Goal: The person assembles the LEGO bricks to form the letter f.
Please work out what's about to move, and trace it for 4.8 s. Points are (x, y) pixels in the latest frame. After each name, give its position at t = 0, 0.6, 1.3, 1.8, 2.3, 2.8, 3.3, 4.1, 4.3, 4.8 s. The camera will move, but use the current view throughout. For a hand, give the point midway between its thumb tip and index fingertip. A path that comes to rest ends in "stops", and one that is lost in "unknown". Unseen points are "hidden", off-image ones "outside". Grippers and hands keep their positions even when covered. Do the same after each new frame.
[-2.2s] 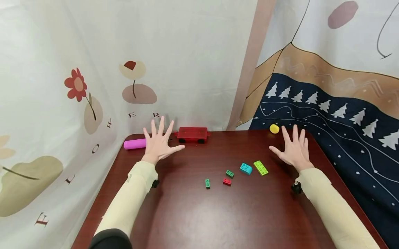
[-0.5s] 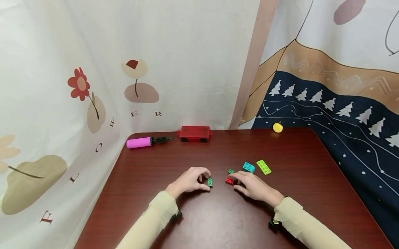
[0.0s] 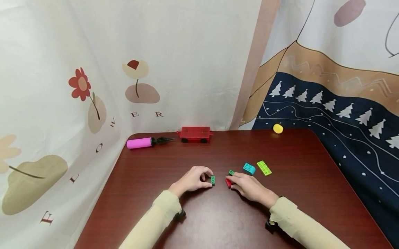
small red LEGO brick: (229, 183) (222, 178) (216, 175) stops
right hand: (223, 184) (216, 178) (209, 176) (207, 175) (208, 176) (208, 176) (207, 177) (208, 176) (213, 172) (249, 160)

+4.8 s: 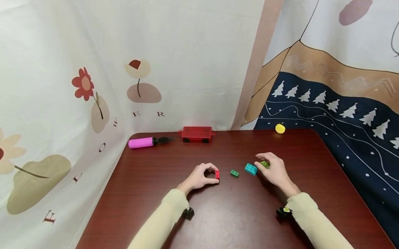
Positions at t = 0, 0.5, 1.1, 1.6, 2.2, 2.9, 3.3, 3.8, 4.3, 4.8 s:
lime green flat LEGO plate: (265, 165) (265, 165) (266, 165) (267, 164) (262, 159) (228, 173) (222, 174) stops
right hand: (251, 160) (264, 167) (262, 165) (258, 163) (253, 157) (217, 172) (211, 174) stops

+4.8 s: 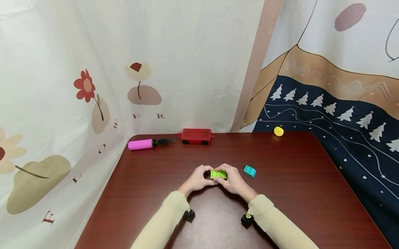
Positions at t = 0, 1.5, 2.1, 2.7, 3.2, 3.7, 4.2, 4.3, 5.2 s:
small green LEGO brick: (234, 174) (234, 174) (234, 174) (234, 174) (235, 174) (233, 176) (232, 167) (232, 166) (218, 168)
right hand: (208, 175) (208, 175) (224, 168) (233, 172) (228, 175) (225, 177) (225, 168) (225, 167) (211, 169)

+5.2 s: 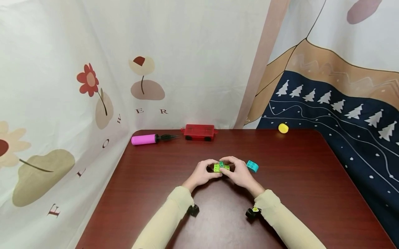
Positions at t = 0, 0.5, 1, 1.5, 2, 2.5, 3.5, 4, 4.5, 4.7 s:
right hand: (214, 165) (213, 167) (212, 167) (212, 167) (212, 167) (212, 167) (215, 165) (238, 157) (246, 164) (244, 167)

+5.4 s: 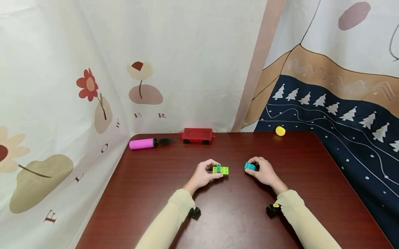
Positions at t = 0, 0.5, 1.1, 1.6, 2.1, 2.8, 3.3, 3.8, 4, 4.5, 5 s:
turquoise curved LEGO brick: (250, 167) (245, 164) (233, 162) (222, 166) (222, 165) (222, 166) (222, 166) (222, 166) (222, 166) (222, 165) (225, 156)
right hand: (242, 167) (235, 164) (223, 162) (212, 166) (211, 166) (211, 166) (211, 167) (211, 167) (211, 168) (211, 167) (216, 155)

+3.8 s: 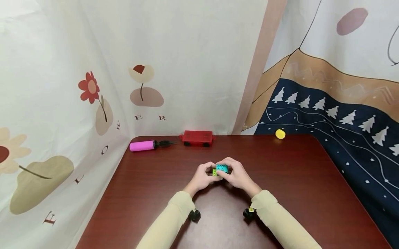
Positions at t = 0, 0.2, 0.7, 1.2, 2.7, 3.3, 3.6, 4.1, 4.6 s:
lime green flat LEGO plate: (216, 173) (216, 173) (216, 173) (222, 167) (221, 163) (221, 166) stops
turquoise curved LEGO brick: (222, 169) (222, 168) (222, 168) (224, 158) (221, 157) (221, 159) stops
left hand: (216, 174) (216, 175) (216, 174) (216, 167) (214, 165) (214, 167) stops
right hand: (211, 169) (211, 170) (211, 169) (216, 157) (216, 162) (216, 166) stops

